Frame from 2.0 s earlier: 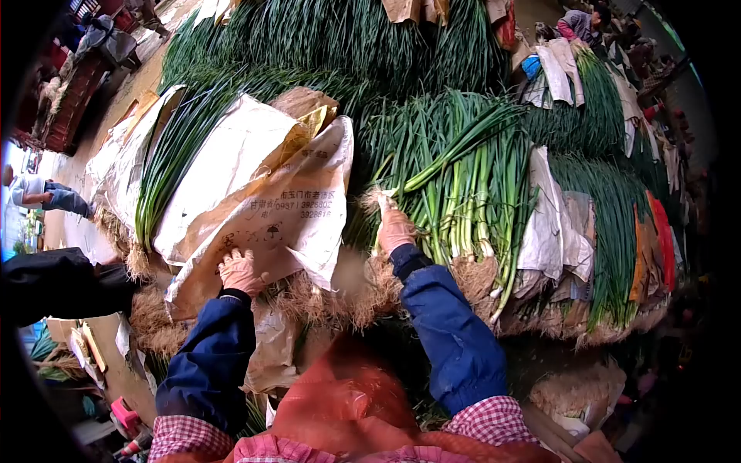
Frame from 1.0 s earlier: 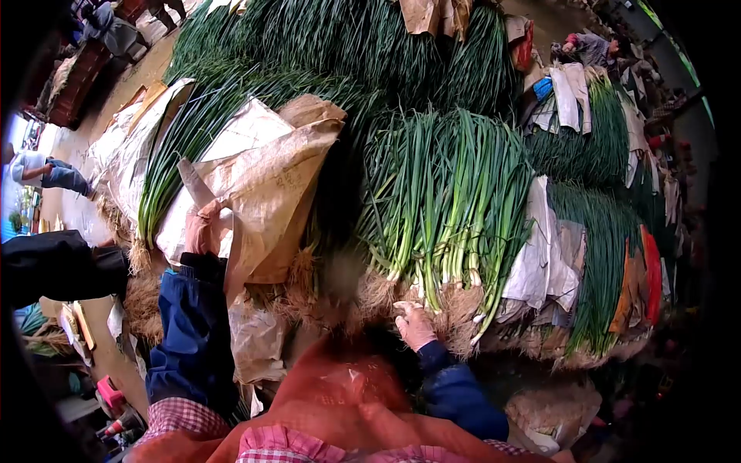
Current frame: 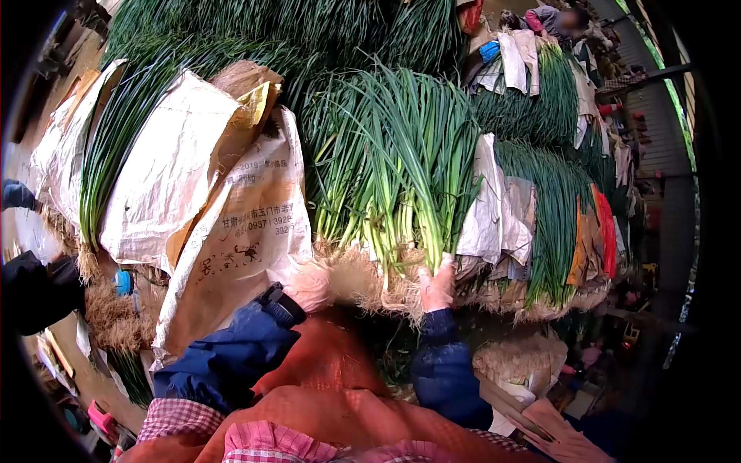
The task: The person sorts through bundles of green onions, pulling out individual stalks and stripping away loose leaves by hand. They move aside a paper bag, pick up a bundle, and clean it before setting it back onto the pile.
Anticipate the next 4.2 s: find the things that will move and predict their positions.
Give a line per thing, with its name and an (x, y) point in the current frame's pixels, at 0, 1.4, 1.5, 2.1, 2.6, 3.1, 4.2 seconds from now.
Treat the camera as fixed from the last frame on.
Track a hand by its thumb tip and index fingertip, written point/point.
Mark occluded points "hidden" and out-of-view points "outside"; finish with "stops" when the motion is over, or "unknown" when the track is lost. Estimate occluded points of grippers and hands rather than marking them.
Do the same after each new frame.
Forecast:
bunch of green onions with roots: (431, 197) (392, 268) (388, 270) (385, 285) (396, 317) (395, 288) (403, 285)
left hand: (340, 289)/(343, 276) (383, 350)/(379, 351) (384, 349)/(378, 346) (370, 346)/(376, 343) (354, 373)/(366, 362) (378, 374)/(378, 366) (394, 371)/(396, 359)
right hand: (420, 268)/(427, 255) (406, 302)/(406, 296) (404, 302)/(399, 302) (380, 332)/(383, 323) (424, 374)/(433, 356) (379, 332)/(386, 331) (411, 380)/(411, 379)

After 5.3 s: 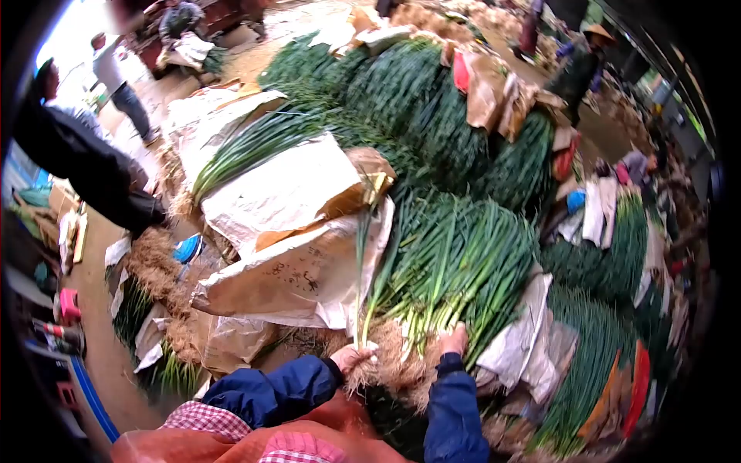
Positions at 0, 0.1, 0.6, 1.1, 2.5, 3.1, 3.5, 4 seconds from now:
bunch of green onions with roots: (370, 284) (380, 272) (411, 273) (479, 308) (378, 327) (387, 338) (402, 342) (418, 355)
left hand: (373, 351)/(377, 346) (387, 341)/(385, 338) (425, 331)/(417, 329) (465, 373)/(464, 364) (351, 395)/(346, 390) (354, 398)/(352, 392) (350, 399)/(351, 391) (356, 405)/(363, 401)
right hand: (440, 332)/(450, 326) (435, 337)/(443, 331) (431, 331)/(429, 327) (470, 372)/(470, 368) (394, 351)/(395, 346) (392, 355)/(393, 356) (395, 396)/(399, 391) (357, 417)/(360, 413)

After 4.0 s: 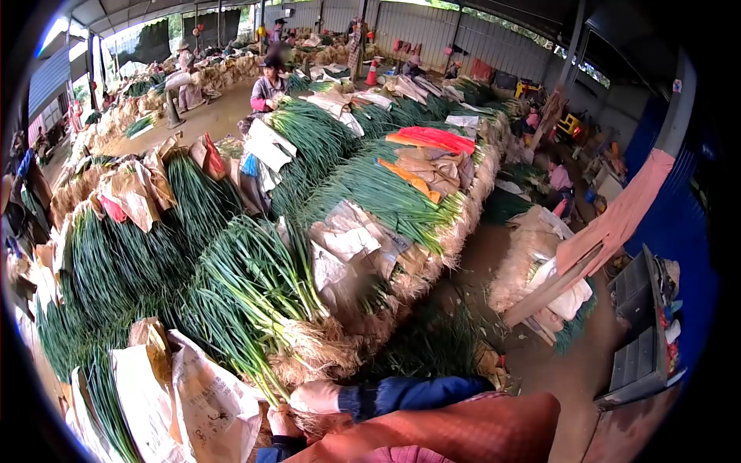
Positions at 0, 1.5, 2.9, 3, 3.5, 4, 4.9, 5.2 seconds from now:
bunch of green onions with roots: (245, 347) (226, 369) (221, 356) (224, 355) (237, 354) stops
left hand: (283, 401)/(283, 396) (277, 408)/(277, 401) (274, 390)/(276, 387) (275, 382)/(280, 377) (289, 386)/(286, 382) (298, 391)/(290, 385) (284, 389)/(275, 383) (281, 395)/(284, 386)
right hand: (299, 403)/(299, 400) (282, 404)/(287, 400) (285, 343)/(286, 340) (293, 372)/(294, 370) (296, 350)/(291, 353) (278, 361)/(280, 353) (300, 347)/(293, 349) (272, 359)/(278, 362)

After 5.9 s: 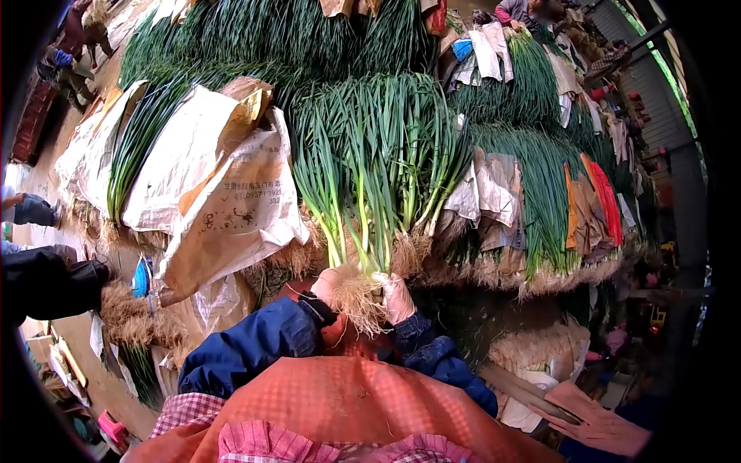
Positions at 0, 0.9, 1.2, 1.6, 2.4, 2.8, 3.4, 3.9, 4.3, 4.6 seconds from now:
bunch of green onions with roots: (342, 208) (324, 199) (327, 198) (344, 210) (330, 207) (326, 208) (329, 205) (336, 210) (341, 215) (340, 215)
left hand: (353, 276)/(361, 275) (344, 270)/(346, 273) (356, 269)/(363, 266) (366, 286)/(367, 261) (349, 286)/(355, 272) (347, 279)/(351, 268) (356, 264)/(356, 264) (366, 274)/(366, 270) stops
right hand: (378, 271)/(370, 273) (398, 222)/(402, 217) (381, 241)/(376, 243) (386, 242)/(385, 239) (393, 235)/(389, 232) (386, 226)/(387, 223) (391, 231)/(393, 227) (376, 221)/(376, 220) (388, 229)/(389, 230) (394, 254)/(392, 247)

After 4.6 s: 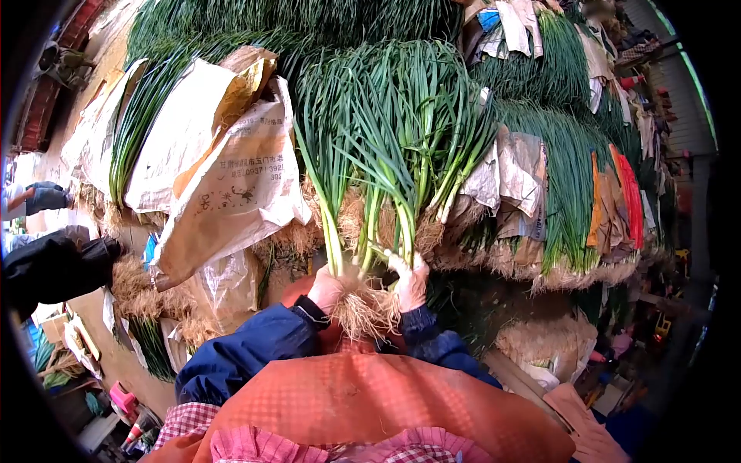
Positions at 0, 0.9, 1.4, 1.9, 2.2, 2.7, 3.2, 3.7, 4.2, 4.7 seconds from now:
bunch of green onions with roots: (336, 203) (339, 197) (306, 183) (339, 193) (347, 193) (353, 194) (342, 187) (332, 193) (331, 207) (346, 216)
single green onion stalk: (399, 197) (381, 196) (493, 309) hidden hidden hidden hidden hidden hidden hidden
left hand: (360, 276)/(357, 272) (335, 285)/(350, 276) (306, 258)/(311, 261) (359, 275)/(367, 264) (360, 280)/(373, 268) (357, 270)/(366, 266) (336, 263)/(356, 259) (312, 261)/(327, 265) (316, 293)/(333, 285) (350, 311)/(367, 300)
right hand: (396, 249)/(394, 240) (374, 254)/(364, 248) (443, 372)/(453, 368) (388, 232)/(391, 231) (380, 211)/(369, 198) (383, 205)/(381, 202) (404, 248)/(396, 237) (400, 262)/(389, 259) (377, 271)/(370, 271) (422, 295)/(416, 293)

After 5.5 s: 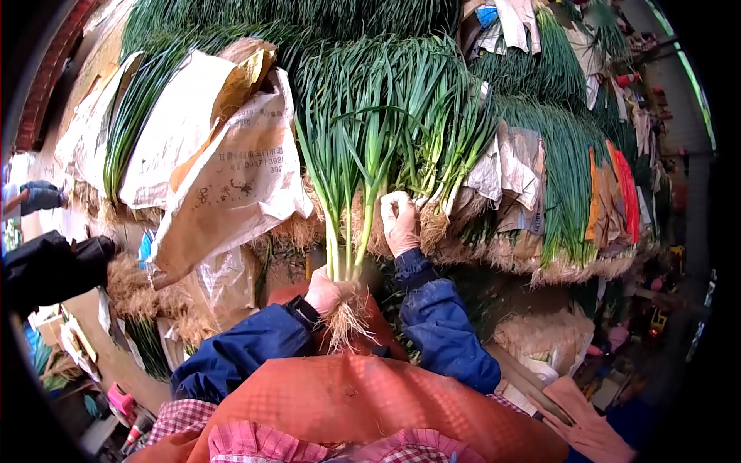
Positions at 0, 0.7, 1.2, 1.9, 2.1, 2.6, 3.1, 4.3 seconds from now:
bunch of green onions with roots: (347, 191) (342, 184) (346, 190) (353, 190) (346, 187) (341, 196) (343, 196) (349, 173)
left hand: (359, 285)/(356, 268) (360, 266)/(357, 254) (359, 281)/(358, 268) (361, 278)/(359, 266) (353, 276)/(353, 267) (343, 281)/(346, 271) (346, 291)/(346, 281) (344, 269)/(353, 264)
right hand: (387, 192)/(384, 190) (412, 294)/(416, 282) (391, 205)/(388, 211) (373, 261)/(377, 260) (380, 283)/(376, 294) (370, 290)/(368, 287) (355, 272)/(359, 275) (448, 194)/(449, 194)

